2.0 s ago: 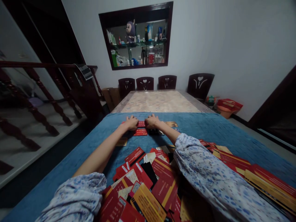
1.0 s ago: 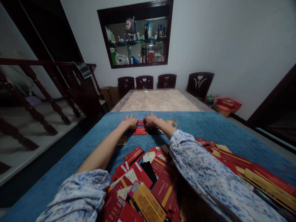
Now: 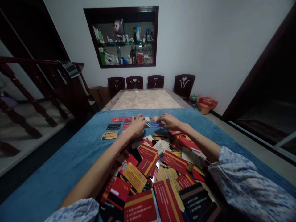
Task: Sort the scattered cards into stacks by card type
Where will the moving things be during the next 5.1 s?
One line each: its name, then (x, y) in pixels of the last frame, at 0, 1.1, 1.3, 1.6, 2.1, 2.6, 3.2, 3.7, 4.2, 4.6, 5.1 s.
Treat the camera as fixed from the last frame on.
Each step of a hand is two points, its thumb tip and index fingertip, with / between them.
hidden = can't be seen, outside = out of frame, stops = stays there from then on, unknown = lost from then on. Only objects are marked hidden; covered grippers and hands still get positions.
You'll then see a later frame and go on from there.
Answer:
red card with white text: hidden (175, 132) (174, 132) (173, 131) (171, 128) (171, 129) (171, 127) (171, 125) (168, 126) (166, 127) (162, 130)
left hand: (141, 129)/(147, 125) (169, 136)/(172, 136) (168, 136)/(171, 136) (167, 134)/(169, 134) (165, 127)/(167, 128) (165, 129)/(168, 128) (163, 127)/(166, 127) (162, 126)/(166, 124) (159, 127)/(164, 122) (158, 132)/(162, 123) (155, 135)/(158, 127)
right hand: (160, 125)/(157, 125) (184, 134)/(176, 132) (182, 133)/(176, 132) (181, 131)/(175, 131) (178, 127)/(176, 129) (179, 129)/(173, 128) (177, 132)/(171, 124) (177, 130)/(173, 122) (174, 129)/(170, 122) (171, 131)/(169, 123) (168, 135)/(165, 126)

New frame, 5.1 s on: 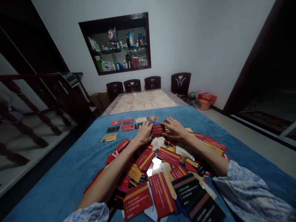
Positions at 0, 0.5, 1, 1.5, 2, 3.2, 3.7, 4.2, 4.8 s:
red card with white text: (158, 129) (150, 129) (142, 126) (132, 123) (127, 120) stops
left hand: (151, 134)/(154, 127) (144, 135)/(148, 128) (136, 132)/(140, 126) (128, 128)/(131, 124) (123, 125)/(126, 121) (123, 126)/(126, 124) (122, 126)/(126, 124) (123, 124)/(127, 121) (138, 125)/(142, 122)
right hand: (163, 133)/(160, 125) (156, 134)/(155, 127) (148, 131)/(149, 127) (139, 127)/(140, 123) (133, 123)/(134, 120) (133, 124)/(133, 122) (133, 123)/(133, 122) (140, 118)/(140, 116) (160, 120)/(159, 120)

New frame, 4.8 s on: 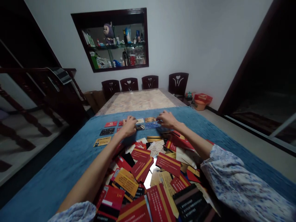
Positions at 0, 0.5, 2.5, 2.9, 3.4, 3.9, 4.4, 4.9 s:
red card with white text: hidden hidden (170, 133) (168, 132) (166, 129) (165, 128) stops
left hand: (134, 127)/(139, 124) (156, 132)/(160, 130) (164, 135)/(167, 136) (161, 134)/(164, 135) (156, 130)/(161, 131) (156, 129)/(159, 129) (156, 130)/(159, 124) (157, 128)/(160, 123)
right hand: (158, 122)/(157, 122) (175, 127)/(172, 126) (170, 135)/(168, 133) (171, 133)/(168, 132) (173, 129)/(167, 129) (173, 128)/(166, 124) stops

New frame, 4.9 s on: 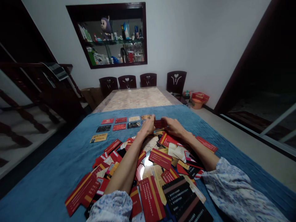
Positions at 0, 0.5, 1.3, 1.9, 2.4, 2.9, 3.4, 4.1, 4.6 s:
red card with white text: (160, 123) (159, 123) (160, 121) (156, 123) (143, 126) (131, 123) (121, 121) stops
left hand: (152, 125)/(155, 120) (153, 126)/(156, 120) (155, 126)/(156, 118) (148, 125)/(152, 120) (138, 129)/(141, 125) (125, 127)/(129, 124) (119, 125)/(120, 122) (115, 125)/(118, 123) (115, 125)/(119, 124)
right hand: (167, 127)/(160, 120) (166, 127)/(160, 118) (165, 125)/(161, 117) (161, 127)/(158, 118) (150, 130)/(148, 122) (137, 128)/(138, 123) (128, 124)/(129, 121) (125, 124)/(126, 121) (125, 123)/(127, 121)

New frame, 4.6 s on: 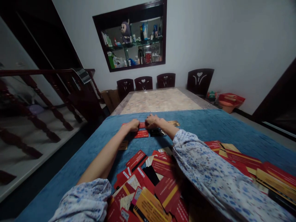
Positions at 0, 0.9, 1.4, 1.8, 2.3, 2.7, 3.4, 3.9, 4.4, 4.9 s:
yellow card with black stripe: (182, 151) (182, 151) (182, 151) (182, 151) (182, 151) (182, 150) (180, 147) (179, 147) (179, 147) (179, 142)
right hand: (146, 128)/(147, 126) (148, 126)/(148, 123) (168, 124)/(165, 123) (182, 139)/(178, 138) (183, 149)/(180, 145) (182, 148)/(179, 145) (181, 147)/(176, 140) (181, 150)/(175, 142) (179, 148)/(177, 144) (181, 139)/(178, 141)

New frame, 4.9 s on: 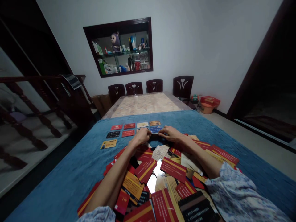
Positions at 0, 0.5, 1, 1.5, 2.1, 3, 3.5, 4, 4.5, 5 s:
yellow card with black stripe: (155, 136) (156, 135) (157, 131) (157, 131) (157, 134) (155, 133) (155, 133) (156, 131) (157, 127) (156, 120)
left hand: (148, 136)/(151, 138) (148, 135)/(150, 139) (152, 136)/(153, 138) (149, 130)/(154, 129) (150, 132)/(153, 131) (149, 138)/(152, 130) (150, 138)/(152, 131) (151, 136)/(152, 129) (152, 132)/(153, 128) (151, 124)/(152, 123)
right hand: (160, 135)/(158, 137) (163, 136)/(161, 136) (161, 128)/(160, 128) (158, 130)/(157, 131) (162, 133)/(157, 132) (162, 135)/(158, 130) (162, 136)/(158, 130) (162, 134)/(159, 128) (163, 131)/(160, 126) (161, 124)/(160, 122)

